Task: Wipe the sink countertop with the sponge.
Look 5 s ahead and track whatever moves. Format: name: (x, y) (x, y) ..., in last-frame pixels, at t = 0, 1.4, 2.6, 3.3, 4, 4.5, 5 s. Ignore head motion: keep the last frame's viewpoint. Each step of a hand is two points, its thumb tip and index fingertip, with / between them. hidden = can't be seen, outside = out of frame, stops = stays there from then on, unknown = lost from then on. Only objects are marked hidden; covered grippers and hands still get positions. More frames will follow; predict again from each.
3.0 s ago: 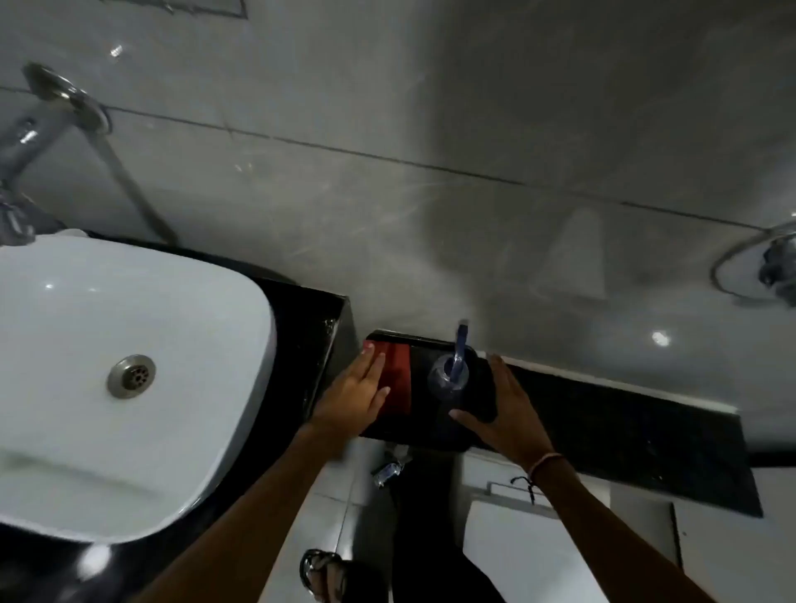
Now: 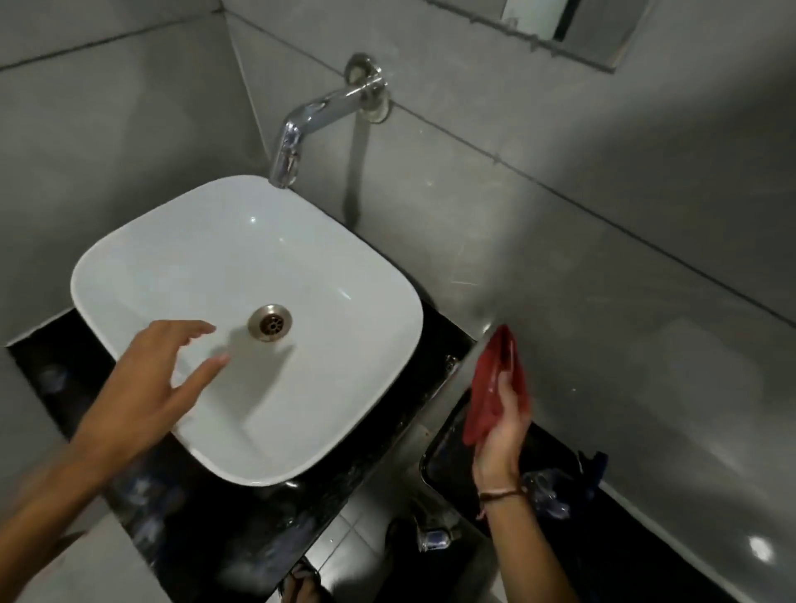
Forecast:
red sponge cloth: (496, 385) (436, 367) (263, 575) (63, 358) (209, 494) (62, 356) (165, 553)
left hand: (229, 362)/(224, 337) (223, 379)/(233, 343) (276, 587)/(285, 527) (55, 362)/(57, 333) (211, 518)/(239, 479) (60, 355)/(33, 337) (193, 541)/(154, 512)
right hand: (487, 366)/(498, 340) (422, 374)/(424, 347) (204, 460)/(234, 415) (209, 464)/(230, 402) (207, 458)/(238, 400) (212, 457)/(239, 401) (204, 454)/(235, 399)

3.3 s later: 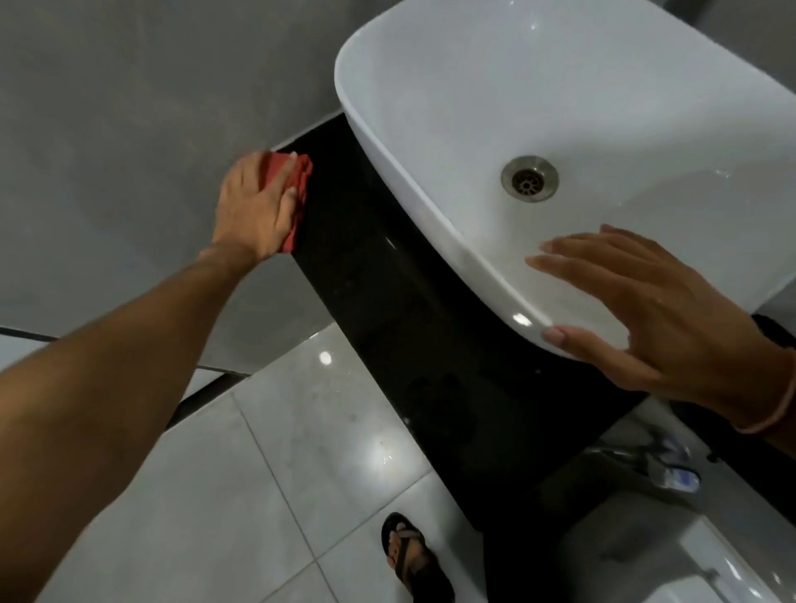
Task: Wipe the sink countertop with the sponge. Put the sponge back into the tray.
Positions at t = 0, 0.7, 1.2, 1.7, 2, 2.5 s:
red sponge cloth: (285, 195) (466, 365) (285, 192) (423, 417) (533, 436) (544, 455)
left hand: (290, 193)/(285, 163) (466, 392)/(502, 358) (296, 185)/(268, 163) (458, 411)/(414, 370) (567, 482)/(556, 411) (538, 485)/(486, 442)
right hand: (543, 325)/(534, 258) (549, 317)/(548, 257) (547, 318)/(547, 259) (546, 310)/(554, 252) (546, 309)/(553, 250) (560, 447)/(601, 438)

